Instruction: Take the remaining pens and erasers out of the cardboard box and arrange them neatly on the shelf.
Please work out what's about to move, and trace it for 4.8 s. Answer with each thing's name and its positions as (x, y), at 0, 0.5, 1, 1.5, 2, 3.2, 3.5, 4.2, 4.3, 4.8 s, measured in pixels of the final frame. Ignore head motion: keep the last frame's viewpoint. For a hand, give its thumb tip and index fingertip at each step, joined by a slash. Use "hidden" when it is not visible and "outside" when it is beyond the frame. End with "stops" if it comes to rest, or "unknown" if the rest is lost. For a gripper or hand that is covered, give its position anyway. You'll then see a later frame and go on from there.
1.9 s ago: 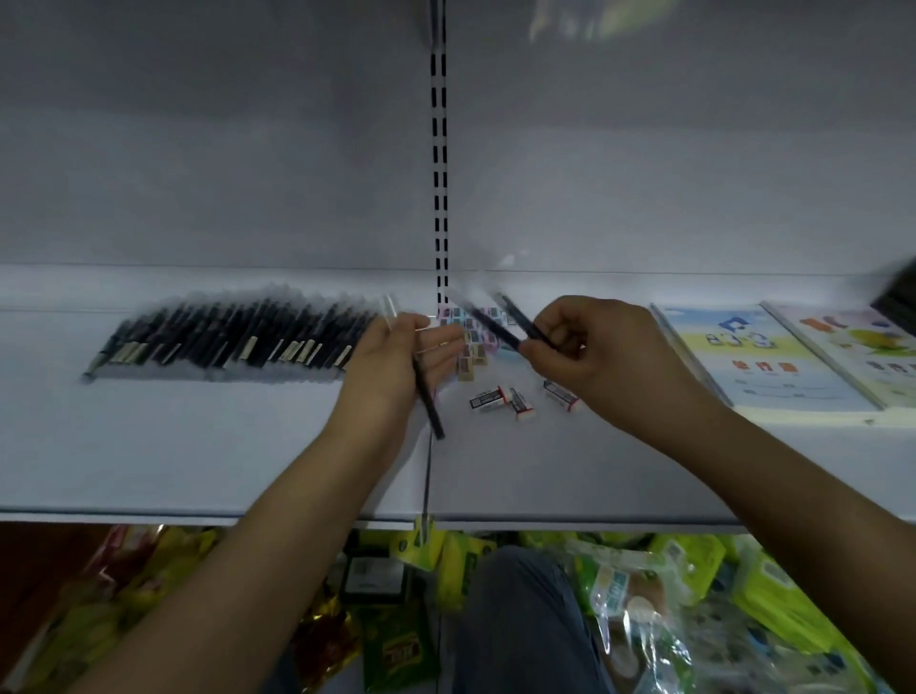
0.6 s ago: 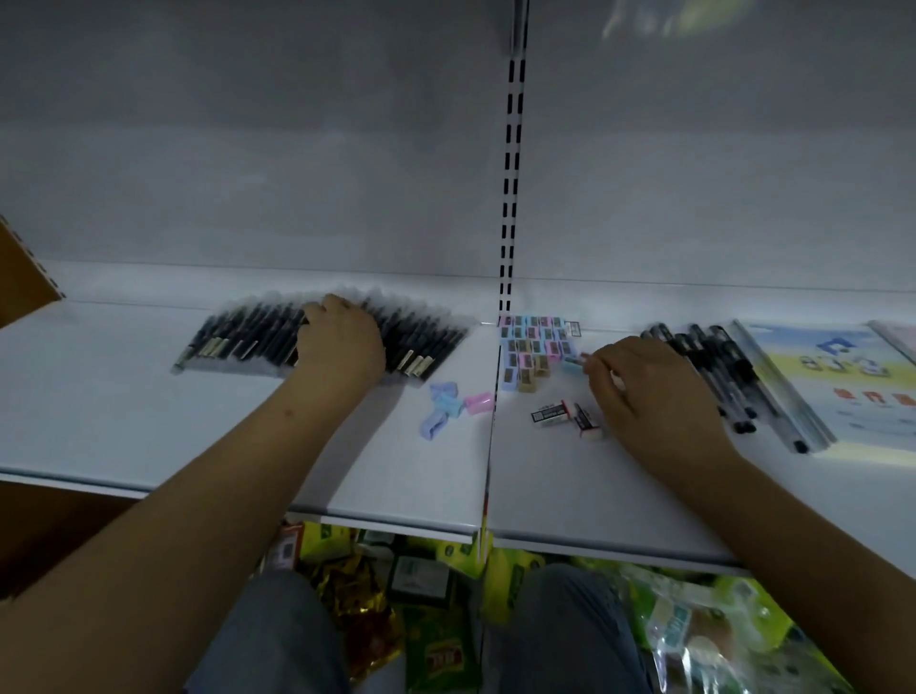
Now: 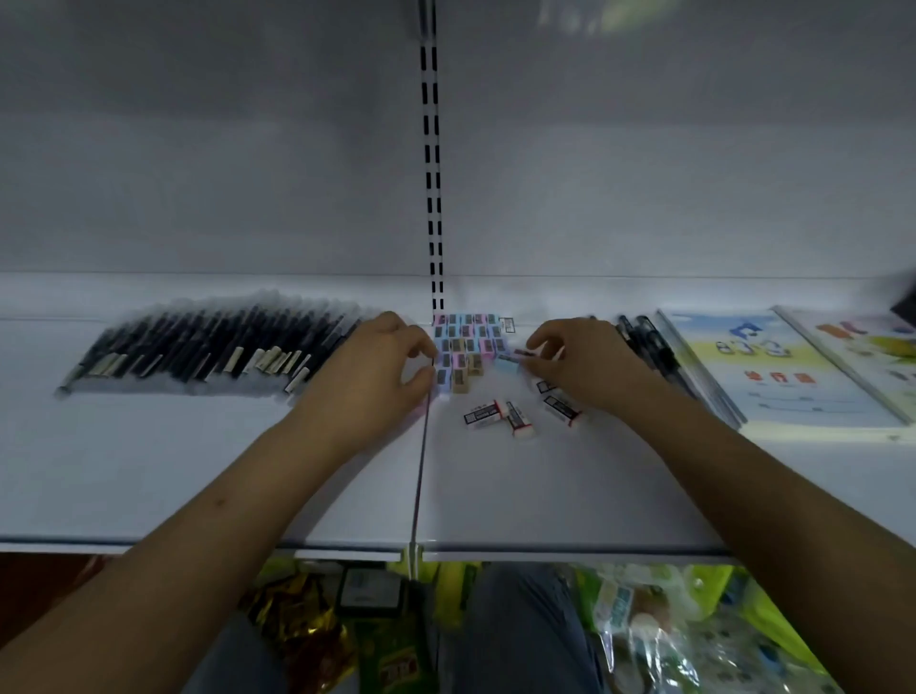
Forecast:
pink pencil sharpener: (412, 408) (412, 408) (412, 408) (452, 390) (490, 372) (486, 384) stops
purple pencil sharpener: (409, 400) (442, 375) hidden hidden hidden hidden hidden hidden hidden hidden
left hand: (428, 366)/(433, 347) (468, 387)/(465, 355) (398, 433)/(395, 398) (373, 402)/(390, 396) (437, 361)/(445, 372) (366, 400)/(383, 382) (384, 388)/(405, 362) (511, 397)/(512, 385) (518, 394)/(515, 384) (375, 378)/(399, 358)
right hand: (522, 355)/(528, 345) (505, 367)/(513, 362) (453, 400)/(462, 383) (445, 362)/(431, 353) (481, 383)/(484, 360) (504, 387)/(501, 377) (506, 391)/(508, 389) (516, 401)/(515, 385) (516, 401)/(515, 387) (497, 365)/(488, 357)

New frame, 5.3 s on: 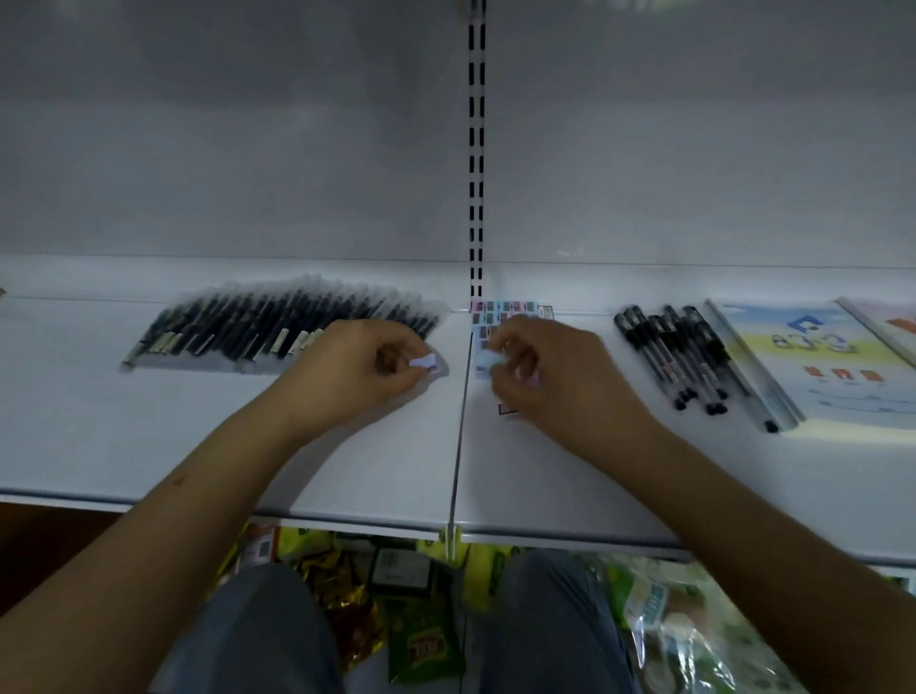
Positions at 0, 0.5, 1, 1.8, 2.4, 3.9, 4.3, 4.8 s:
blue pencil sharpener: (490, 359) (566, 350) (555, 372) (555, 372) (555, 372) (560, 368) (550, 363) (577, 338)
purple pencil sharpener: (424, 362) (488, 347) (475, 355) (473, 358) (471, 359) (471, 360) (474, 359) (486, 347)
left hand: (422, 369)/(435, 358) (493, 369)/(492, 342) (483, 367)/(484, 338) (480, 373)/(479, 340) (478, 373)/(478, 340) (479, 372)/(475, 344) (479, 372)/(478, 343) (496, 358)/(497, 321)
right hand: (494, 367)/(487, 353) (553, 366)/(560, 340) (537, 335)/(526, 320) (542, 342)/(535, 329) (531, 347)/(529, 343) (557, 384)/(554, 350) (551, 365)/(547, 357) (573, 329)/(582, 333)

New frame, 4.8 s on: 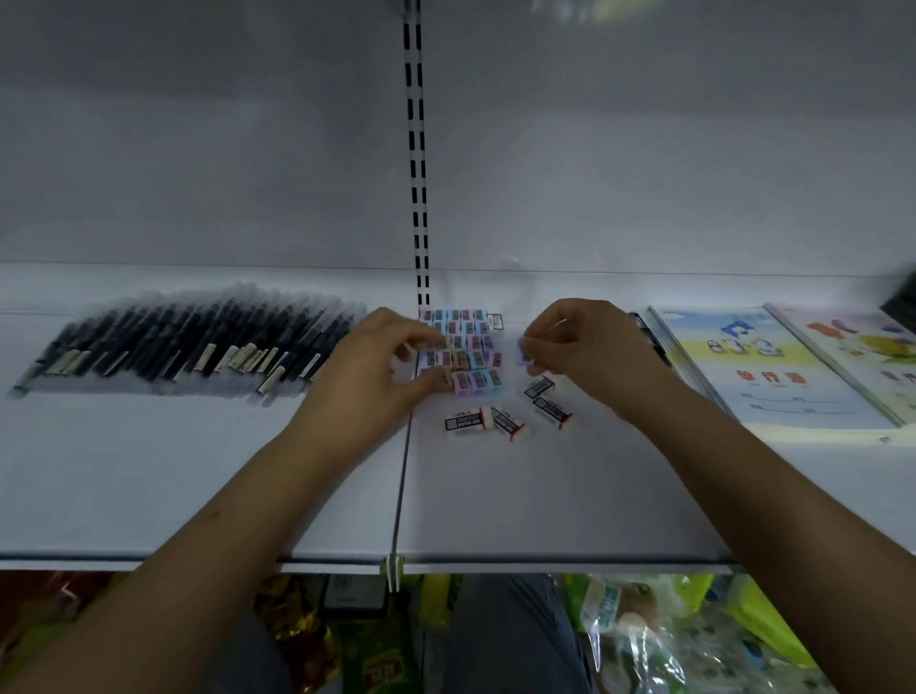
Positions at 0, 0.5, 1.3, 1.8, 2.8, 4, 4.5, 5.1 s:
eraser in black sleeve: (467, 422) (467, 422) (467, 422) (467, 422) (467, 422) (465, 421) (549, 420) (523, 464)
eraser in black sleeve: (507, 424) (507, 424) (507, 424) (507, 424) (507, 424) (507, 424) (503, 423) (491, 460)
left hand: (442, 371)/(443, 332) (451, 396)/(434, 360) (449, 386)/(414, 354) (451, 389)/(401, 372) (443, 385)/(404, 363) (425, 419)/(432, 398) (513, 443)/(517, 395) (507, 497)/(511, 425)
right hand: (520, 340)/(528, 343) (516, 355)/(528, 361) (482, 383)/(503, 364) (475, 387)/(494, 347) (488, 387)/(503, 364) (470, 434)/(471, 411) (561, 423)/(545, 402) (542, 436)/(521, 404)

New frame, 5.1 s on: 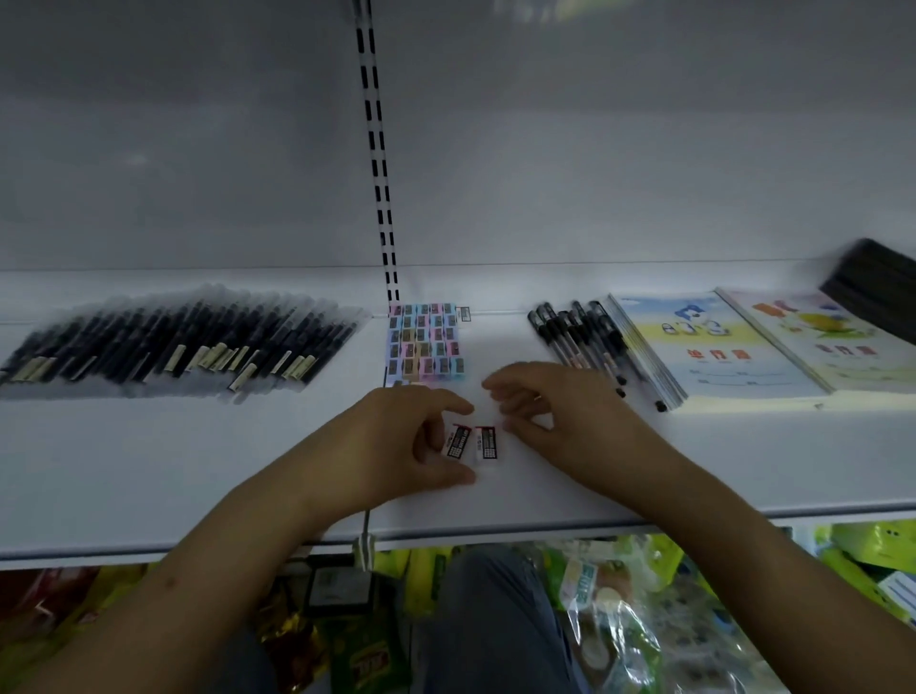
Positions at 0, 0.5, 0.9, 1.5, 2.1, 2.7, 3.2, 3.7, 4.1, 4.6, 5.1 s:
eraser in black sleeve: (488, 444) (480, 430) (486, 428) (484, 426) (503, 382) (505, 314) (494, 314) (480, 314) stops
eraser in black sleeve: (458, 442) (455, 431) (473, 434) (466, 429) (484, 381) (490, 312) (480, 314) (465, 314) stops
eraser in black sleeve: hidden (528, 421) (512, 427) (502, 427) (522, 384) (516, 313) (507, 313) (494, 313) stops
eraser in black sleeve: (504, 375) (504, 375) (512, 373) (529, 434) (538, 388) (528, 314) (520, 314) (508, 312) stops
left hand: (473, 475)/(477, 409) (494, 448)/(494, 397) (526, 445)/(521, 394) (513, 439)/(508, 395) (523, 401)/(525, 361) (509, 327)/(507, 310) (496, 325)/(498, 305) (423, 291)/(432, 286) (382, 303)/(394, 303) (369, 327)/(378, 332) (366, 358)/(366, 329)
right hand: (506, 418)/(485, 388) (539, 414)/(510, 406) (508, 379)/(504, 360) (504, 459)/(484, 394) (516, 404)/(517, 370) (519, 329)/(522, 311) (515, 321)/(511, 308) (517, 315)/(517, 308) (515, 316)/(514, 304) (494, 362)/(497, 360) (436, 399)/(466, 340)

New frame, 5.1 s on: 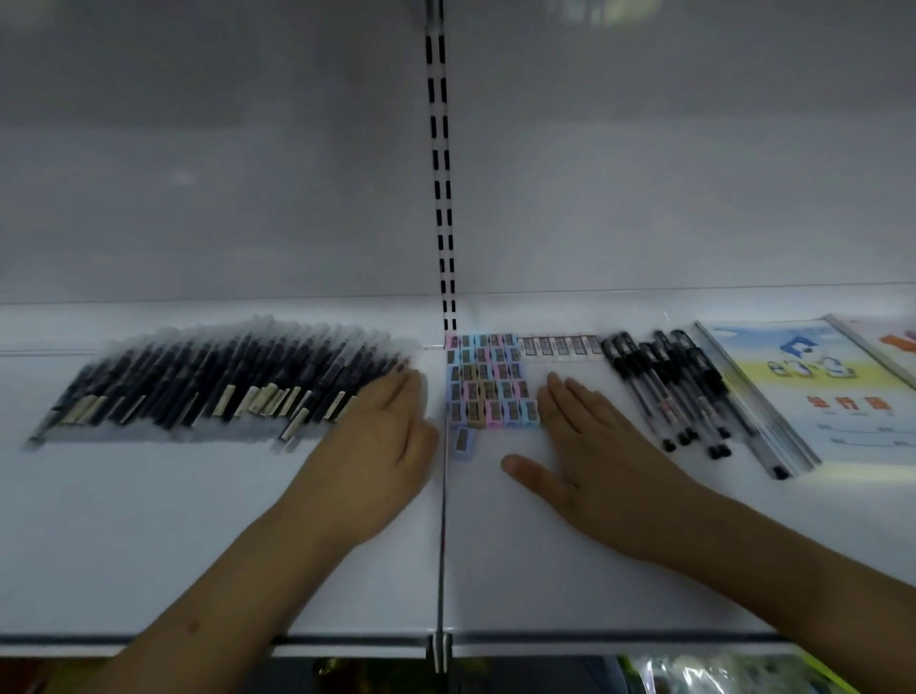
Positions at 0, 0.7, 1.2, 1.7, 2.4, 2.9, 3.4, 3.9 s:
left hand: (428, 407)/(423, 368) (463, 459)/(442, 385) (471, 445)/(437, 416) (452, 456)/(458, 437) (173, 582)/(197, 539) unknown
right hand: (512, 462)/(536, 380) (504, 464)/(529, 374) (515, 458)/(540, 373) (513, 444)/(537, 374) (365, 423)/(369, 433) outside outside outside

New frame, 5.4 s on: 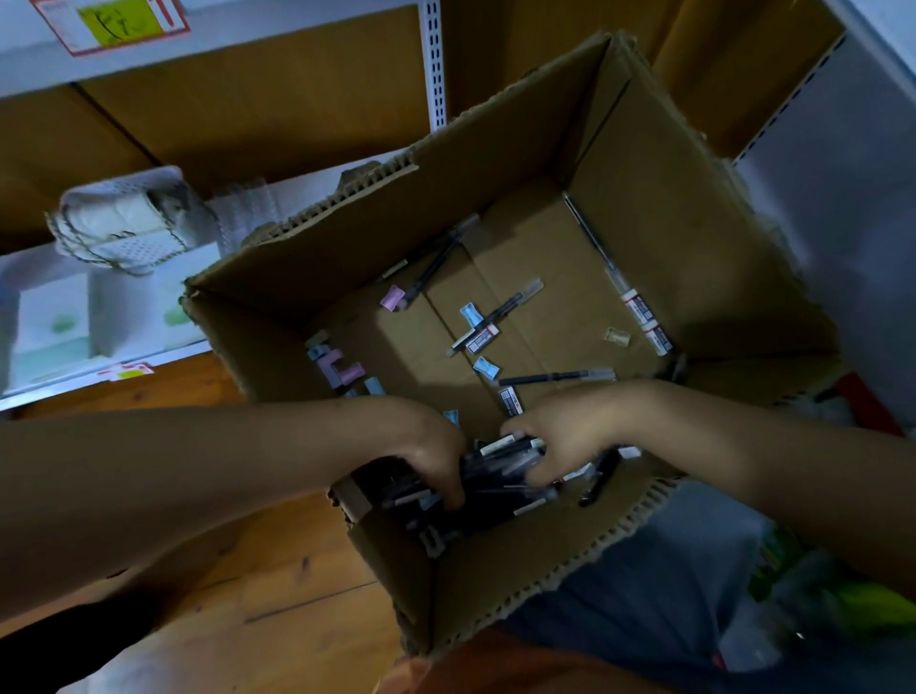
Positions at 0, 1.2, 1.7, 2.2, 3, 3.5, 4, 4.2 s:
bunch of black pens with frosted caps: (465, 486) (427, 151) hidden hidden outside outside stops
small bunch of clear and black pens: (515, 455) (575, 135) outside hidden outside outside stops
handful of sleeved erasers: hidden (662, 117) outside hidden hidden outside outside outside
left hand: (466, 499)/(455, 474) (447, 180)/(448, 202) outside outside outside outside outside outside
right hand: (525, 476)/(503, 436) (621, 105)/(604, 110) outside unknown

